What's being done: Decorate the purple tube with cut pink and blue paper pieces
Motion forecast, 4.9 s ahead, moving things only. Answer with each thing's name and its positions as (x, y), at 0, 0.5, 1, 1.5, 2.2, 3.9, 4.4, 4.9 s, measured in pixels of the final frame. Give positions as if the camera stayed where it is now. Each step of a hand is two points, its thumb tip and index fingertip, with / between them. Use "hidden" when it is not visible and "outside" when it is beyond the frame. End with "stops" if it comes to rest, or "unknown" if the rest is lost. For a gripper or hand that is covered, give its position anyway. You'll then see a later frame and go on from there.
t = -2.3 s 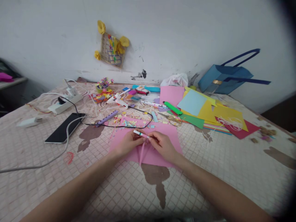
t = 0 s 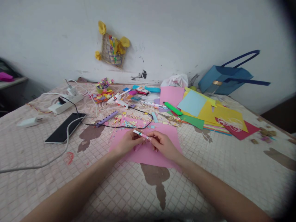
white marker with green band: (144, 136) (145, 136) (145, 136) (144, 137) (144, 136) (149, 133) stops
pink paper strip: (144, 139) (145, 137) (145, 137) (145, 137) (144, 137) (149, 134) stops
left hand: (146, 139)/(143, 138) (147, 140)/(144, 138) (146, 140)/(144, 138) (146, 140)/(145, 138) (146, 139)/(144, 139) (78, 124)/(68, 117) (80, 141)/(72, 133) (111, 142)/(114, 144)
right hand: (150, 140)/(146, 138) (150, 139)/(147, 140) (150, 140)/(148, 139) (149, 140)/(147, 138) (150, 141)/(145, 138) (152, 137)/(149, 132) stops

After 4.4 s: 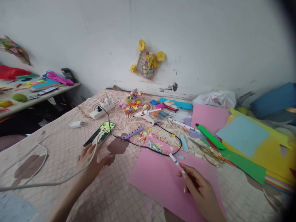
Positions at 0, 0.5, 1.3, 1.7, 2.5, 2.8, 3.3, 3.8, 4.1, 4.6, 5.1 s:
white marker with green band: (179, 166) (178, 168) (178, 167) (182, 164) (178, 169) (177, 169) stops
pink paper strip: (179, 166) (178, 169) (178, 167) (182, 164) (178, 170) (177, 170) stops
left hand: (108, 153)/(103, 143) (136, 169)/(138, 170) (166, 169)/(169, 170) (181, 167)/(182, 169) (181, 174)/(175, 174) (180, 172)/(174, 173) (180, 173)/(174, 174) (179, 172)/(171, 174) (178, 172)/(172, 175) (176, 169)/(173, 174) (177, 171)/(172, 173)
right hand: (184, 176)/(180, 166) (183, 177)/(179, 167) (183, 177)/(179, 166) (188, 174)/(182, 163) (185, 179)/(178, 168) (184, 180)/(177, 169) (184, 180)/(176, 168) (181, 181)/(177, 170) (184, 181)/(177, 174) (183, 180)/(177, 173) (184, 180)/(177, 171)

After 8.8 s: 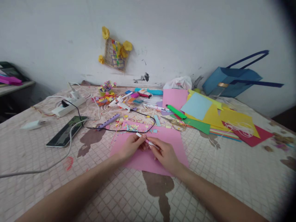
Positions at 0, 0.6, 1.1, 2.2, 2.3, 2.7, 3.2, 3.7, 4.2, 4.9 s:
left hand: (147, 135)/(147, 145) (150, 139)/(149, 146) (149, 138)/(148, 146) (149, 139)/(145, 143) (149, 139)/(146, 143) (149, 139)/(146, 143) (149, 140)/(146, 142) (149, 141)/(147, 142) (149, 141)/(144, 142) (152, 144)/(149, 141)
right hand: (152, 147)/(146, 139) (152, 147)/(147, 139) (151, 147)/(148, 139) (152, 145)/(151, 147) stops

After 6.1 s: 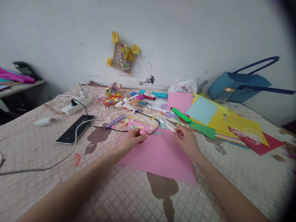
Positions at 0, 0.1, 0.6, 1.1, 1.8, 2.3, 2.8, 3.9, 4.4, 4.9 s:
pink paper strip: (143, 132) (144, 135) (151, 144) (151, 147) (153, 145) (161, 139) (167, 134) (165, 141) (166, 136) (164, 144)
purple paper tube: (114, 122) (114, 122) (114, 122) (114, 122) (114, 122) (114, 122) (114, 122) (118, 120) (128, 118) (149, 146)
left hand: (148, 136)/(145, 137) (151, 139)/(147, 140) (156, 150)/(152, 148) (154, 152)/(151, 150) (156, 155)/(156, 145) (154, 153)/(156, 142) (153, 150)/(154, 141) (120, 121)/(118, 120) (131, 118)/(130, 114) (154, 145)/(155, 141)
right hand: (175, 133)/(174, 133) (177, 132)/(176, 131) (158, 147)/(153, 143) (156, 149)/(151, 147) (159, 143)/(157, 142) (167, 138)/(168, 141) (173, 135)/(176, 137) (172, 135)/(174, 139) (174, 134)/(175, 138) (170, 136)/(171, 140)

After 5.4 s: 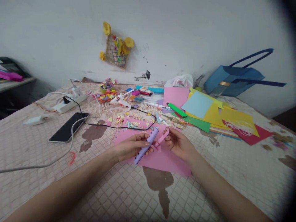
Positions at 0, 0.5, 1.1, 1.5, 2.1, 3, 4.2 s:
pink paper strip: (161, 138) (164, 136) (165, 133) (158, 134) (150, 139) stops
purple paper tube: (147, 146) (147, 148) (146, 147) (143, 141) (140, 137) (139, 133) (139, 134)
left hand: (151, 144)/(154, 142) (150, 147)/(155, 143) (148, 145)/(155, 144) (146, 139)/(152, 136) (141, 132)/(147, 131) (139, 128)/(145, 126) (141, 130)/(147, 130)
right hand: (168, 128)/(169, 130) (173, 124)/(175, 126) (180, 121)/(180, 122) (163, 133)/(162, 136) (157, 140)/(153, 134) (155, 141)/(149, 138) (150, 145)/(149, 145)

